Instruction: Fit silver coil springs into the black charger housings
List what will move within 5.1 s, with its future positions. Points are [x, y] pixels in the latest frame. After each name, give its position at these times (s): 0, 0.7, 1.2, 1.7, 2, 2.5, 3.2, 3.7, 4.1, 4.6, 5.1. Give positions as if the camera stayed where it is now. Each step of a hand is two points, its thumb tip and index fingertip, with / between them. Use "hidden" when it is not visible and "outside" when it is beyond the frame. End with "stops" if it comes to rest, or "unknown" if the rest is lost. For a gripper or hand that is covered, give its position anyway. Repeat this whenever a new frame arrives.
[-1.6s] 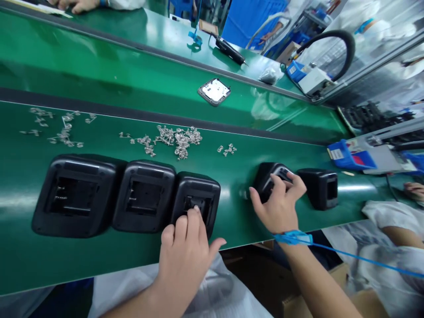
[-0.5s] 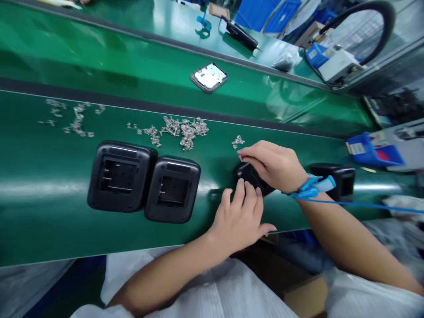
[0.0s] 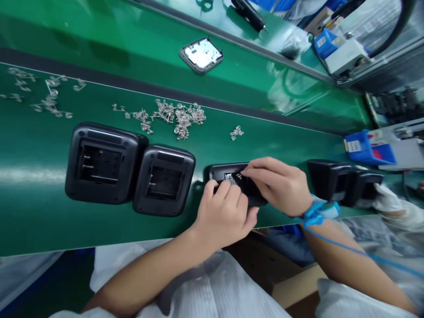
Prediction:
black charger housing: [233, 184] [227, 182] [227, 182] [234, 194] [224, 184] [228, 183] [228, 181] [248, 215] [257, 231] [258, 238] [261, 233]
silver coil spring: [239, 175] [231, 175] [231, 176] hidden hidden hidden hidden hidden hidden hidden hidden
left hand: [254, 208]/[241, 200] [252, 216]/[238, 198] [250, 212]/[236, 199] [238, 237]/[230, 204] [261, 244]/[248, 212] [250, 251]/[244, 235] [246, 231]/[245, 211] [253, 259]/[267, 248] [257, 274]/[272, 252] [285, 293]/[287, 266] [248, 261]/[262, 271]
right hand: [255, 172]/[241, 175] [241, 174]/[233, 177] [242, 180]/[234, 181] [253, 155]/[252, 153] [250, 157]/[250, 155] [251, 160]/[248, 157] [250, 160]/[248, 158] [250, 160]/[248, 158] [250, 157]/[249, 156] [248, 156]/[247, 154] [251, 238]/[261, 186]

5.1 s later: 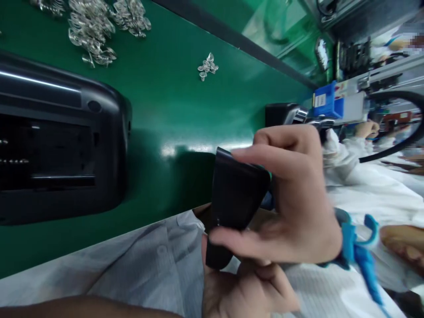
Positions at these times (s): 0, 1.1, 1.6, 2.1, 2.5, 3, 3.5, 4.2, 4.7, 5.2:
black charger housing: [235, 201] [234, 205] [228, 203] [212, 207] [214, 224] [204, 209] [208, 207] [207, 214] [194, 165] hidden
black charger housing: [284, 117] [284, 117] [284, 117] [284, 117] [284, 117] [284, 117] [284, 117] [284, 117] [284, 117] [276, 124]
left hand: [221, 234]/[235, 242] [218, 228]/[239, 242] [216, 229]/[234, 224] [237, 258]/[255, 236] [167, 254]/[186, 246] [164, 252]/[156, 257] [163, 255]/[174, 260] [164, 247]/[176, 265] [96, 205]/[157, 186] unknown
right hand: [227, 233]/[248, 144] [226, 192]/[235, 127] [253, 102]/[253, 105] [239, 113]/[235, 120] [235, 115]/[232, 121] [233, 117]/[232, 122] [227, 118]/[230, 122] [228, 115]/[229, 115] [247, 116]/[244, 118] [259, 121]/[280, 111]

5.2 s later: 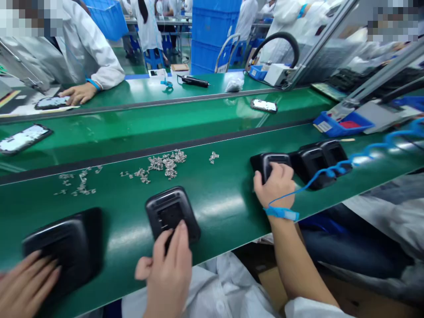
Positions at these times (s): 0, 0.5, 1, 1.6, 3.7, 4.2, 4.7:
black charger housing: [155, 214] [98, 221] [106, 213] [111, 207] hidden hidden hidden
black charger housing: [272, 170] [192, 212] stops
right hand: [256, 173]/[267, 163] [208, 164]/[204, 164] [211, 155]/[208, 154] [213, 153]/[212, 153] [208, 151]/[209, 152] [228, 122]/[226, 126] [246, 164]/[247, 159]

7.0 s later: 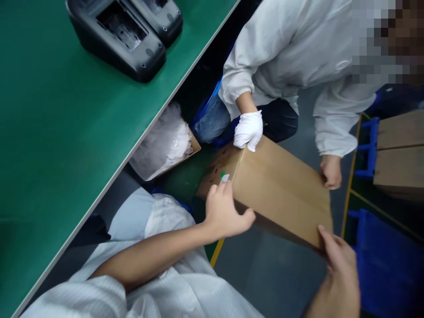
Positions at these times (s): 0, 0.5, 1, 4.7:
brown cardboard box: [275, 190] [318, 157] [314, 161] hidden
left hand: [250, 211]/[235, 185] [284, 187]/[279, 173] [193, 206]/[194, 204] unknown
right hand: [315, 225]/[319, 232] [353, 185]/[361, 199] [325, 175]/[344, 174] unknown

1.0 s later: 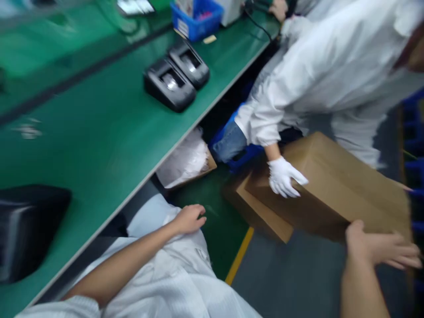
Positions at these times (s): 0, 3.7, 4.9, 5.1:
right hand: [352, 206]/[377, 208] outside outside outside

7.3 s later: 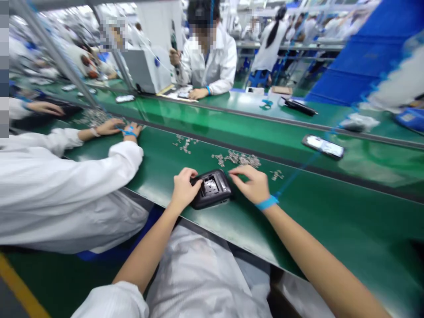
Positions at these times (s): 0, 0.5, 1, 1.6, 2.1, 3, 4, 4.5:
black charger housing: [211, 189] [168, 164] [174, 162] [174, 162] hidden hidden hidden hidden
black charger housing: hidden hidden [391, 246] [274, 204] [274, 204] [265, 194] [225, 183] [205, 178]
black charger housing: outside outside outside outside outside outside outside [422, 235]
silver coil spring: hidden hidden hidden [253, 164] [269, 184] hidden hidden hidden
left hand: [196, 179]/[195, 175] [207, 158]/[205, 154] [213, 153]/[219, 152] [244, 168]/[248, 166] [262, 193]/[270, 193] [278, 224]/[262, 211] unknown

